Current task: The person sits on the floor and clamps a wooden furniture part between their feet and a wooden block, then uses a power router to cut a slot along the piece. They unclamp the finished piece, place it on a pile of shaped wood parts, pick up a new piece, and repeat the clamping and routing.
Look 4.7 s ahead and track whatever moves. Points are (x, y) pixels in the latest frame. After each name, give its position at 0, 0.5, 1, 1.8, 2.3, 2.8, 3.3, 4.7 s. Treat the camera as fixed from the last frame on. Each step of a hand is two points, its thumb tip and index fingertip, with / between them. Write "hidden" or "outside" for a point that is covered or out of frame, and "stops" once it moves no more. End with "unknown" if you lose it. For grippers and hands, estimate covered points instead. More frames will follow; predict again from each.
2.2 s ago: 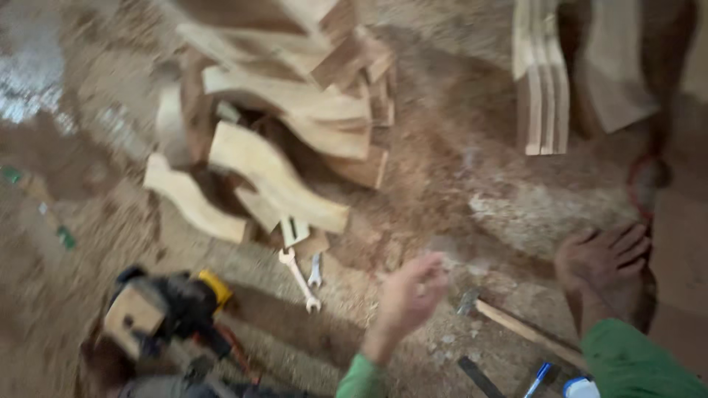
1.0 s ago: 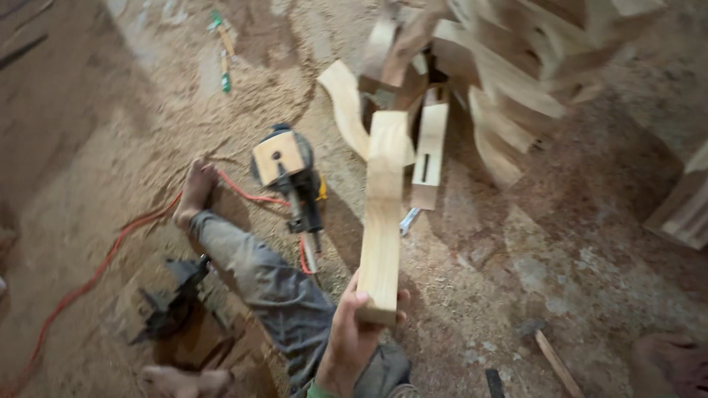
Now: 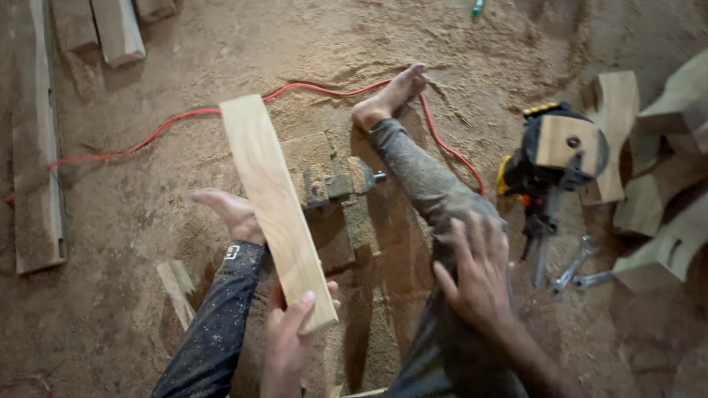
curved pale wooden piece: (277, 210) (339, 185) (339, 189) (337, 184) (337, 183) (336, 180) (335, 183) (339, 173)
metal vise with turning handle: (332, 182) (332, 182) (329, 190) (326, 182) (321, 198) (328, 201) (324, 189) (350, 178)
left hand: (310, 297)/(294, 264) (352, 252)/(350, 244) (348, 251)/(345, 235) (346, 249)/(346, 233) (348, 252)/(340, 240) (352, 250)/(348, 233) (351, 247)/(348, 229) (312, 151)/(312, 161)
right hand: (436, 266)/(466, 221) (382, 196)/(389, 187) (383, 214)/(383, 203) (378, 169)/(378, 165) (363, 146)/(369, 137) (363, 160)/(370, 165) (377, 170)/(371, 180) (382, 181)/(381, 186)

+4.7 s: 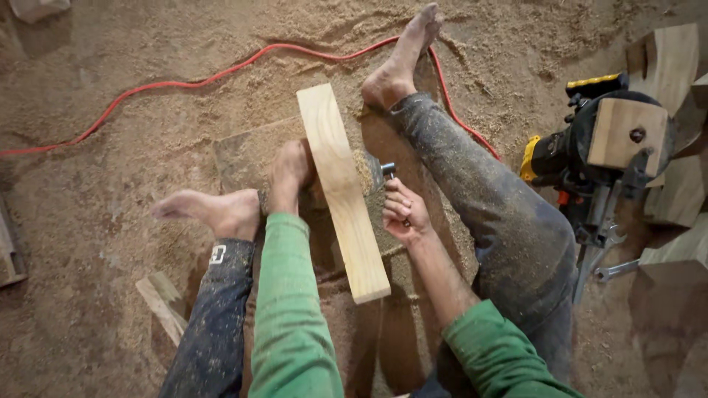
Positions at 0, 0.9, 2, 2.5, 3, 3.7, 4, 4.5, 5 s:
metal vise with turning handle: (357, 176) (370, 170) (364, 166) (364, 165) (307, 181) (297, 187) (280, 192) (275, 190) (298, 187)
left hand: (306, 135)/(306, 145) (305, 136)/(305, 140) (304, 130)/(301, 134) (298, 128)/(297, 130) (403, 128)/(404, 123) (380, 157)/(373, 151) (370, 149)/(367, 155) (366, 160)/(363, 159) (381, 149)/(376, 152)
right hand: (394, 173)/(394, 181) (398, 184)/(412, 161) (416, 179)/(407, 181) (399, 179)/(394, 185) (406, 165)/(402, 168) (403, 172)/(393, 182) (403, 179)/(398, 171) (391, 177)/(380, 184) (435, 154)/(411, 167)

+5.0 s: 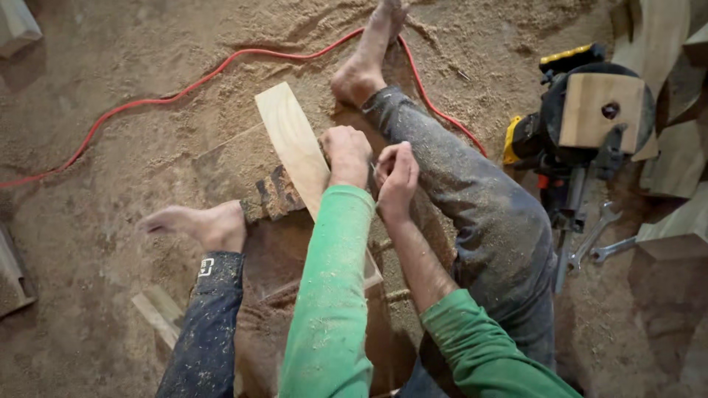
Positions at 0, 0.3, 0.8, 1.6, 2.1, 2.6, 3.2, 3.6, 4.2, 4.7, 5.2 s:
yellow and black power router: (580, 124) (580, 124) (580, 124) (580, 124) (580, 124) (580, 124) (580, 124) (580, 124) (569, 118) (594, 120) (348, 215)
left hand: (359, 143)/(355, 146) (362, 138)/(357, 140) (364, 133)/(362, 135) (356, 135)/(356, 138) (368, 149)/(367, 149) (372, 145)/(371, 145) (319, 249)/(307, 216) (296, 279)/(286, 262) (306, 308)/(294, 287) (341, 251)/(314, 198) (269, 221)/(273, 209)
right hand: (407, 145)/(385, 160) (405, 129)/(386, 148) (393, 142)/(391, 129) (381, 157)/(376, 160) (381, 171)/(380, 170) (385, 161)/(380, 158) (397, 244)/(396, 211) (612, 214)/(602, 205) (540, 163)/(522, 163) (589, 188)/(604, 172) (464, 170)/(464, 167)

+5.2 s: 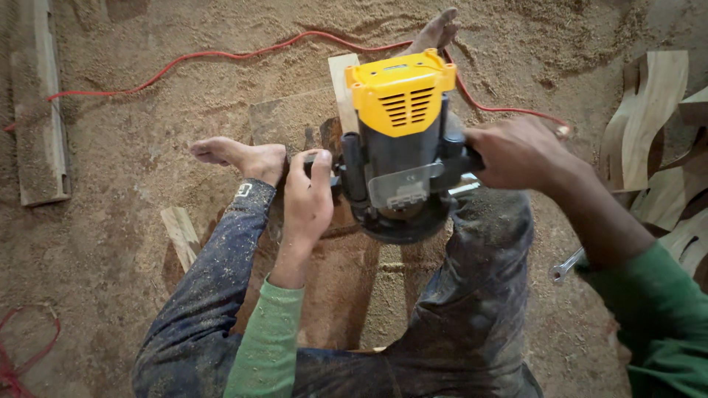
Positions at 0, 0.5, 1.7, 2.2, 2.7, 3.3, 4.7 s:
yellow and black power router: (398, 144) (365, 152) (370, 147) (370, 149) (373, 151) (374, 158) (375, 175)
left hand: (324, 152)/(323, 150) (298, 159)/(300, 160) (301, 144)/(301, 144) (303, 142)/(302, 144) (306, 141)/(303, 144) (307, 150)/(305, 157) (304, 164)/(305, 164)
right hand: (485, 160)/(485, 159) (434, 169)/(439, 148) (431, 165)/(439, 151) (433, 156)/(443, 156) (438, 164)/(447, 158) (436, 170)/(444, 167) (430, 181)/(441, 163)

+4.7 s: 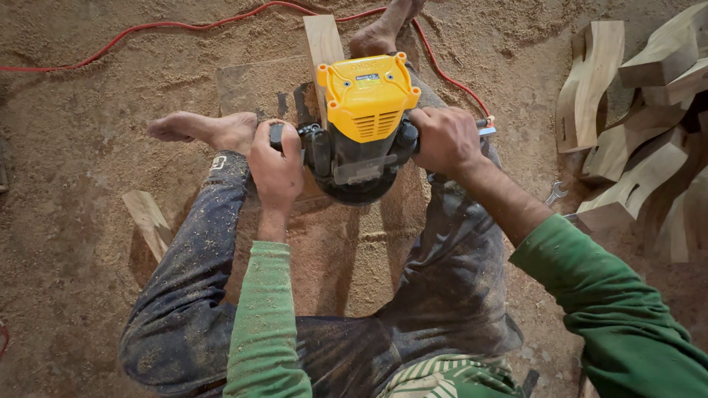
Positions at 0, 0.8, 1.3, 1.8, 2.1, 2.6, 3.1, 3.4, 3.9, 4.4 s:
yellow and black power router: (362, 127) (362, 123) (357, 114) (354, 109) (355, 106) (357, 106) (358, 104) (361, 103) (365, 99) (365, 93)
left hand: (288, 124)/(287, 127) (285, 120)/(284, 118) (282, 112)/(281, 110) (279, 106)/(281, 107) (279, 104)/(276, 98) (278, 100)/(274, 92) (279, 99)/(274, 89) (278, 96)/(274, 87) (278, 91)/(272, 82) (278, 87)/(276, 79)
right hand: (409, 142)/(419, 124) (410, 135)/(417, 118) (392, 125)/(405, 106) (393, 111)/(412, 103) (392, 104)/(410, 97) (388, 97)/(415, 102) (392, 94)/(410, 86) (397, 90)/(418, 90) (402, 85)/(420, 84) (397, 88)/(422, 93)

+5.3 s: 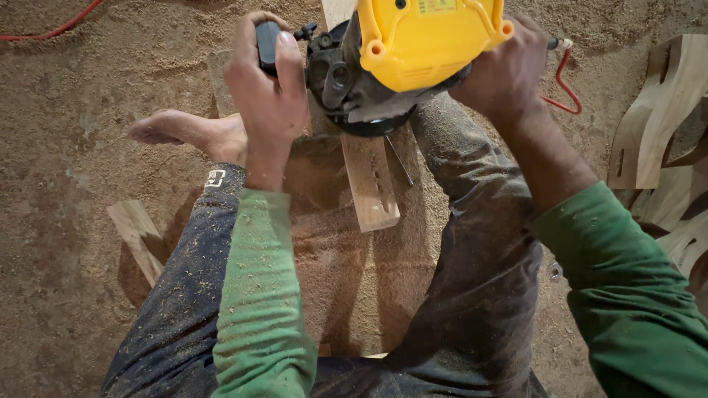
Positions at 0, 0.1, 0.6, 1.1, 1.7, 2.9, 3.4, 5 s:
yellow and black power router: (398, 55) (396, 54) (384, 62) (381, 58) (371, 56) (366, 55) (363, 53) (613, 69)
left hand: (282, 35)/(284, 30) (283, 35)/(286, 33) (282, 34)/(283, 36) (273, 33)/(279, 28) (279, 23)/(270, 28) (266, 27)/(270, 41) (264, 23)/(269, 34) unknown
right hand: (438, 43)/(466, 48) (437, 46)/(464, 51) (444, 55)/(461, 42) (437, 45)/(453, 29) (439, 55)/(450, 31) (426, 55)/(442, 43) (415, 52)/(443, 42) (586, 132)/(608, 120)

